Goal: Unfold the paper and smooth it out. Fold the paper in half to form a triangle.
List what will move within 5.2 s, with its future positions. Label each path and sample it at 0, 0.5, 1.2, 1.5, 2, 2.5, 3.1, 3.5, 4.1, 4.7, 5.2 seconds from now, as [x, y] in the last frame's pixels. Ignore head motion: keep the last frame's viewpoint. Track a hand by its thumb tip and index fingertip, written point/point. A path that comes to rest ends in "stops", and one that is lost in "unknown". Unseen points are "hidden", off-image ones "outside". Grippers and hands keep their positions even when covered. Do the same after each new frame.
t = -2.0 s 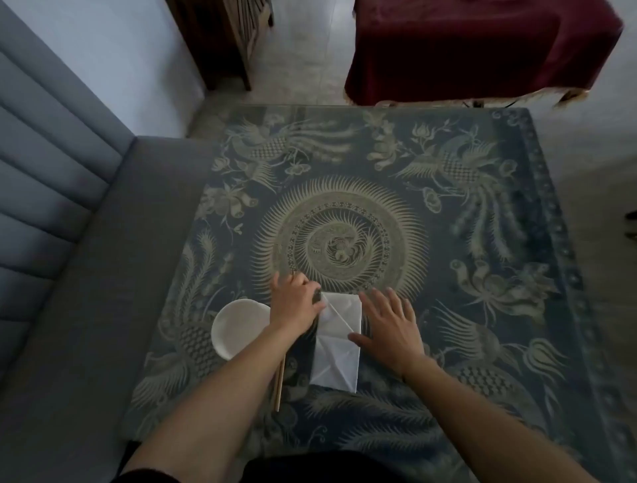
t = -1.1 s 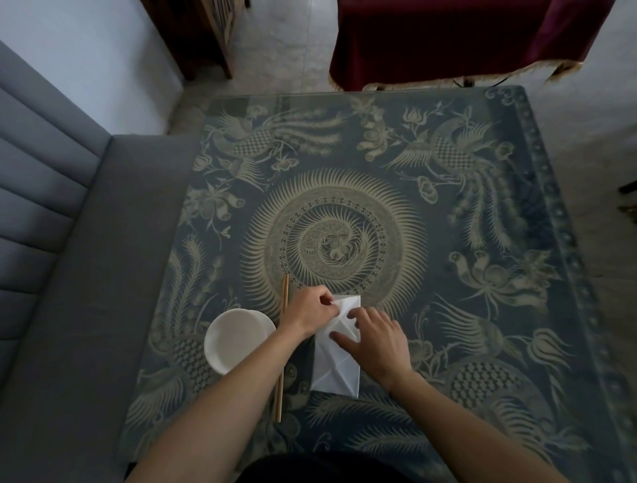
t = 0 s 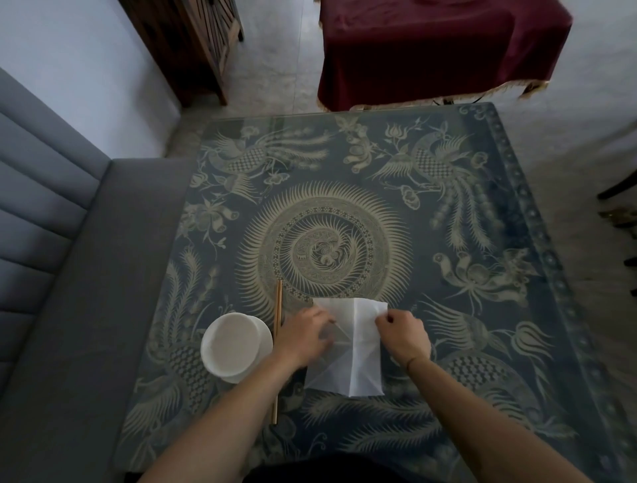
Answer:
white paper napkin: [347, 347] [363, 346] [363, 343] [361, 343] [361, 342] [361, 340] [365, 340] [365, 340] [365, 340] [369, 341] [372, 341]
left hand: [334, 335]/[334, 316] [336, 370]/[335, 315] [359, 346]/[357, 314] [359, 356]/[349, 313] [356, 363]/[341, 310] [356, 367]/[341, 312] [357, 374]/[343, 307] [351, 370]/[344, 301] [353, 368]/[342, 298] [355, 379]/[337, 324] [343, 371]/[334, 363]
right hand: [384, 321]/[385, 337] [404, 318]/[407, 328] [373, 350]/[373, 320] [368, 351]/[385, 314] [371, 361]/[397, 312] [360, 379]/[379, 317] [371, 380]/[390, 314] [375, 374]/[387, 300] [379, 369]/[394, 300] [394, 395]/[407, 351] [408, 336]/[405, 322]

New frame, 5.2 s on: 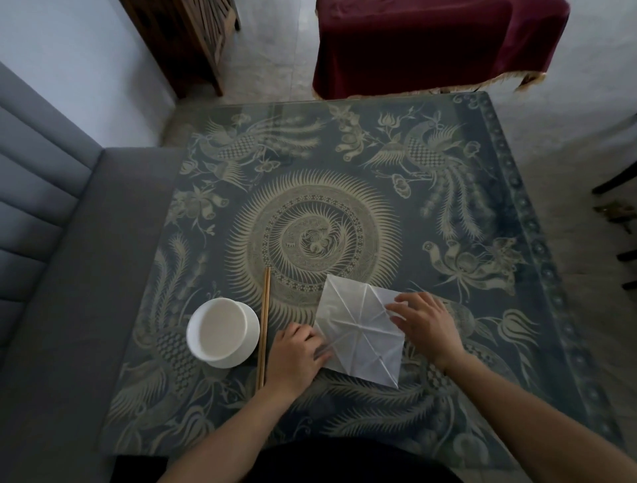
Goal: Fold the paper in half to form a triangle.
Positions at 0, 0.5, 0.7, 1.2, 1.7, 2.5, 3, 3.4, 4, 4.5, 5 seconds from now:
white paper napkin: [359, 328] [360, 329] [359, 330] [359, 330] [360, 329] [366, 340] [365, 349] [362, 326] stops
left hand: [330, 357]/[320, 349] [326, 357]/[319, 353] [326, 350]/[319, 349] [323, 346]/[320, 346] [324, 352]/[319, 350] [316, 348]/[315, 344] [315, 326]/[315, 324] [315, 294]/[315, 298] [343, 362]/[347, 351] [347, 356]/[349, 354] [357, 359]/[354, 357]
right hand: [395, 323]/[392, 309] [399, 313]/[399, 307] [400, 315]/[400, 308] [401, 313]/[398, 305] [404, 313]/[403, 306] [425, 327]/[425, 327] [415, 323]/[418, 327] [413, 295]/[415, 301] [377, 370]/[371, 359] [380, 400]/[369, 367] [380, 398]/[368, 365]

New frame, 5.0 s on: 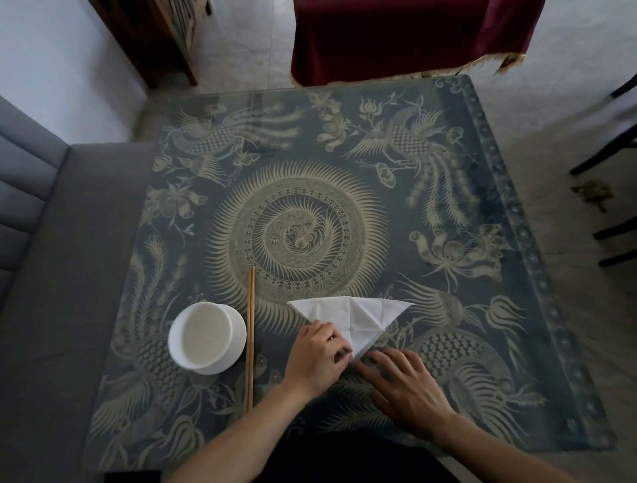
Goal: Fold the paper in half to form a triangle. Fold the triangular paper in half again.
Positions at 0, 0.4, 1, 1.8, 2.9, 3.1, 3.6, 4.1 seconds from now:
left hand: [348, 356]/[345, 354] [348, 361]/[345, 360] [342, 377]/[348, 355] [343, 347]/[337, 314] [346, 339]/[326, 298] [343, 345]/[310, 296] [346, 352]/[306, 296] [326, 316]/[305, 285]
right hand: [372, 394]/[359, 361] [373, 394]/[359, 362] [364, 361]/[359, 331] [347, 347]/[372, 302] [359, 339]/[385, 299] [365, 341]/[399, 295] [361, 352]/[402, 293] [355, 346]/[367, 304]

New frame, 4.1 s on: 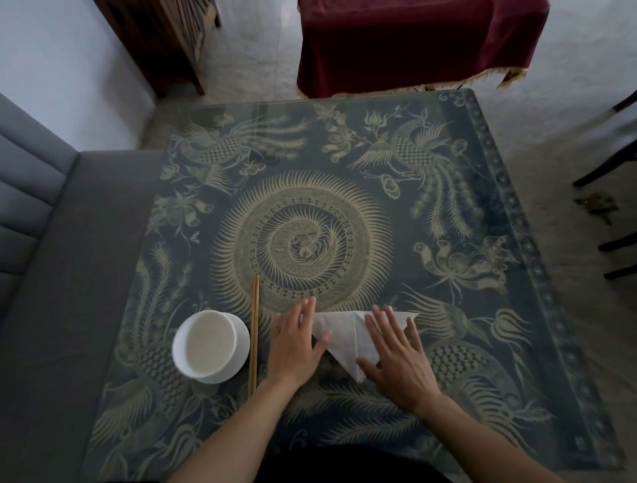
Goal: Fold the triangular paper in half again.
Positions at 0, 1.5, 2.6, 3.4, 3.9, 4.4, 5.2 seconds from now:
white paper napkin: [354, 336] [356, 333] [375, 334] [368, 340] stops
left hand: [330, 326]/[310, 294] [334, 306]/[329, 307] [394, 349]/[387, 331] [349, 386]/[351, 344] [321, 408]/[330, 377] [353, 369]/[355, 338] [356, 385]/[356, 343]
right hand: [359, 357]/[371, 315] [359, 381]/[360, 346] [409, 374]/[411, 349] [369, 373]/[375, 333] [365, 380]/[366, 338] [373, 368]/[378, 336] [377, 360]/[371, 325]

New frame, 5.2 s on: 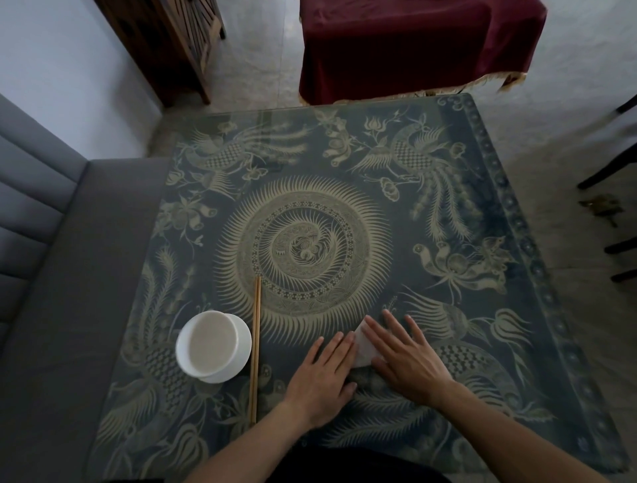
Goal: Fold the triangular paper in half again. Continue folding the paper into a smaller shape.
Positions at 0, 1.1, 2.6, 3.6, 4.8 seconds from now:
left hand: [356, 385]/[356, 343] [369, 371]/[365, 330] [350, 370]/[336, 312] [340, 347]/[336, 312] [357, 360]/[350, 344]
right hand: [377, 360]/[371, 326] [376, 380]/[379, 343] [361, 402]/[389, 329] [360, 402]/[388, 328] [380, 357]/[377, 341]

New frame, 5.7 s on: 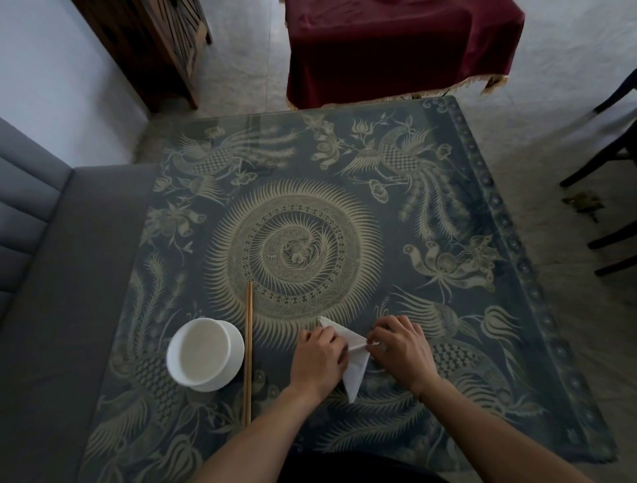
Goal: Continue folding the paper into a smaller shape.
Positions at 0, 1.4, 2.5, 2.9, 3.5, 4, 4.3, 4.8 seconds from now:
left hand: [345, 352]/[341, 353] [349, 356]/[345, 323] [329, 413]/[343, 378] [369, 385]/[372, 341] [345, 380]/[345, 339] [342, 381]/[345, 340] [344, 375]/[347, 337] [355, 391]/[362, 348]
right hand: [369, 349]/[373, 345] [374, 342]/[379, 327] [362, 403]/[352, 366] [362, 405]/[353, 367] [352, 389]/[355, 343] [388, 382]/[391, 342] [371, 386]/[375, 343] [369, 387]/[374, 344]

